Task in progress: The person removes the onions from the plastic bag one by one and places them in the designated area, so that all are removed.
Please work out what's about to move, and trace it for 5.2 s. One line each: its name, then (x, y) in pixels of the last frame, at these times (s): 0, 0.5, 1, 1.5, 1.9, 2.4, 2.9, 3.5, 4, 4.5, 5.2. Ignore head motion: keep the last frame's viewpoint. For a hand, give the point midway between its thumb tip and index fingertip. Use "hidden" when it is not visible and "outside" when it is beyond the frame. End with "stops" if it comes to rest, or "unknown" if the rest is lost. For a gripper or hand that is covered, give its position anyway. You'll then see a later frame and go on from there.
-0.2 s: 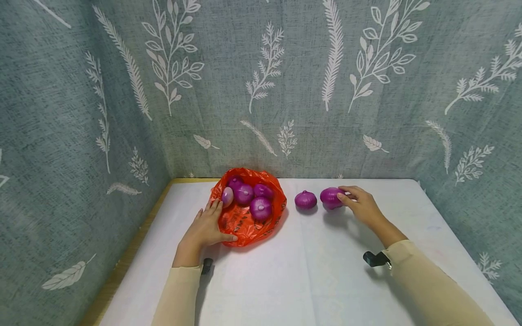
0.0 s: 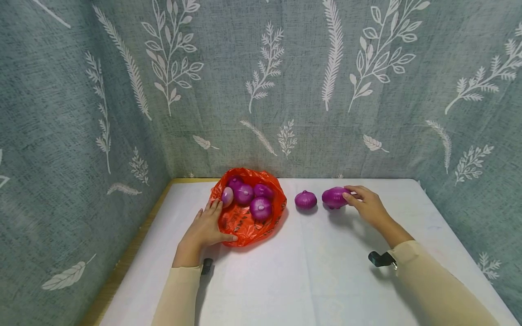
purple onion: (337, 197) (350, 195) (355, 195) (359, 198) stops
right hand: (336, 190) (349, 188) (355, 189) (359, 191) stops

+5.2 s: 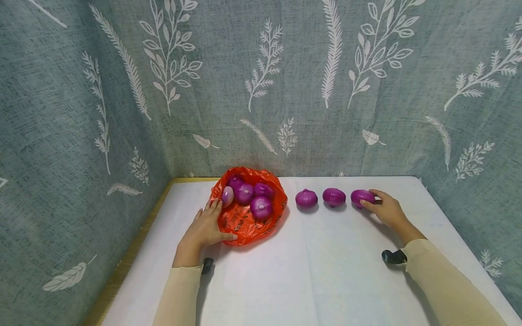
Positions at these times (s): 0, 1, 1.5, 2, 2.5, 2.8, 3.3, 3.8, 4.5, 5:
pale white and purple onion: (228, 196) (228, 196) (228, 196) (228, 196) (228, 196) (228, 196) (228, 196) (231, 205) (236, 218) (236, 220)
left hand: (224, 217) (224, 216) (227, 216) (226, 216) (222, 213) (220, 210) (219, 206) unknown
right hand: (358, 195) (363, 191) (356, 185) (329, 180) (299, 181) (286, 183) (271, 189) (260, 200) (257, 208) (253, 210)

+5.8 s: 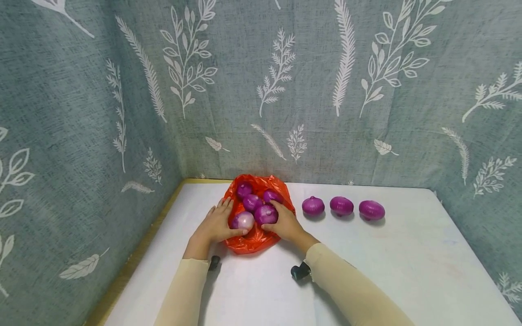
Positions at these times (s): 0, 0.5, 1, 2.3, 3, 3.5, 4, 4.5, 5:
purple onion: (266, 215) (268, 212) (269, 215) (281, 211) (304, 205) (319, 204) (334, 204) (349, 201) (364, 197)
right hand: (259, 212) (263, 210) (264, 209) (277, 206) (299, 201) (314, 199) (328, 199) (344, 196) (359, 192)

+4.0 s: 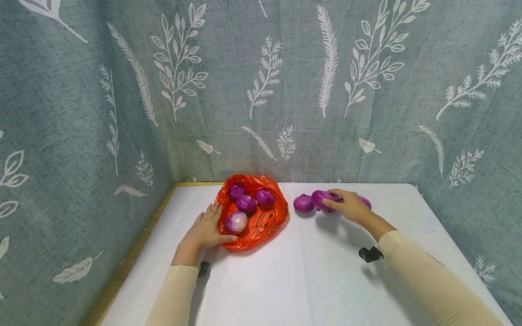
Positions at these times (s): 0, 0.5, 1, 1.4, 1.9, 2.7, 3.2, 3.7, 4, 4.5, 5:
purple onion: (323, 200) (337, 197) (350, 192) (357, 191) (366, 191) (379, 190) (382, 193) (385, 199) (388, 202) (390, 204) (392, 205)
right hand: (317, 195) (332, 192) (346, 188) (353, 187) (361, 187) (373, 185) (377, 188) (379, 194) (381, 196) (384, 199) (386, 200)

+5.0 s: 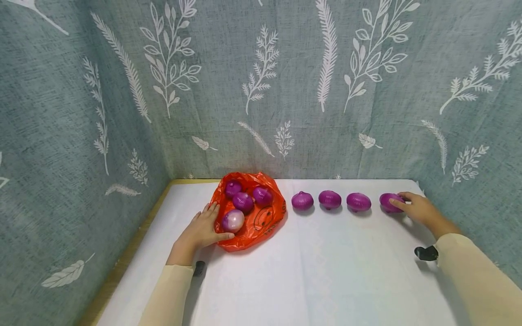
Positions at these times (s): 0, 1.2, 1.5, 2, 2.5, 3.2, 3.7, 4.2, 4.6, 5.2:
right hand: (387, 197) (382, 199) (381, 200) (387, 201) (385, 200) (387, 194) (370, 185) (343, 185) (323, 187) (293, 194)

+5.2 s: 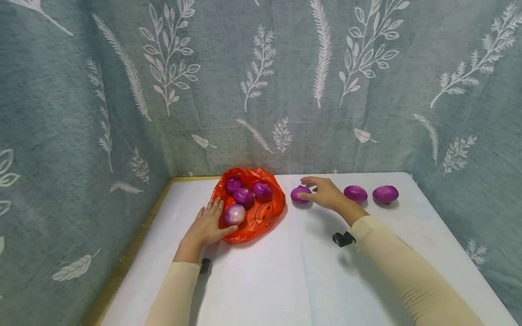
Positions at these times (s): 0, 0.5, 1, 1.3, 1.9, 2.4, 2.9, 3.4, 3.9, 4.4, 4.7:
pale white and purple onion: (234, 215) (234, 215) (234, 215) (234, 215) (234, 216) (234, 218) (236, 217) (240, 215) (250, 211) (263, 209) (268, 210)
right hand: (292, 188) (268, 196) (246, 206) (237, 209) (227, 214) (226, 216) (229, 213) (235, 208) (246, 206) (260, 203) (265, 204)

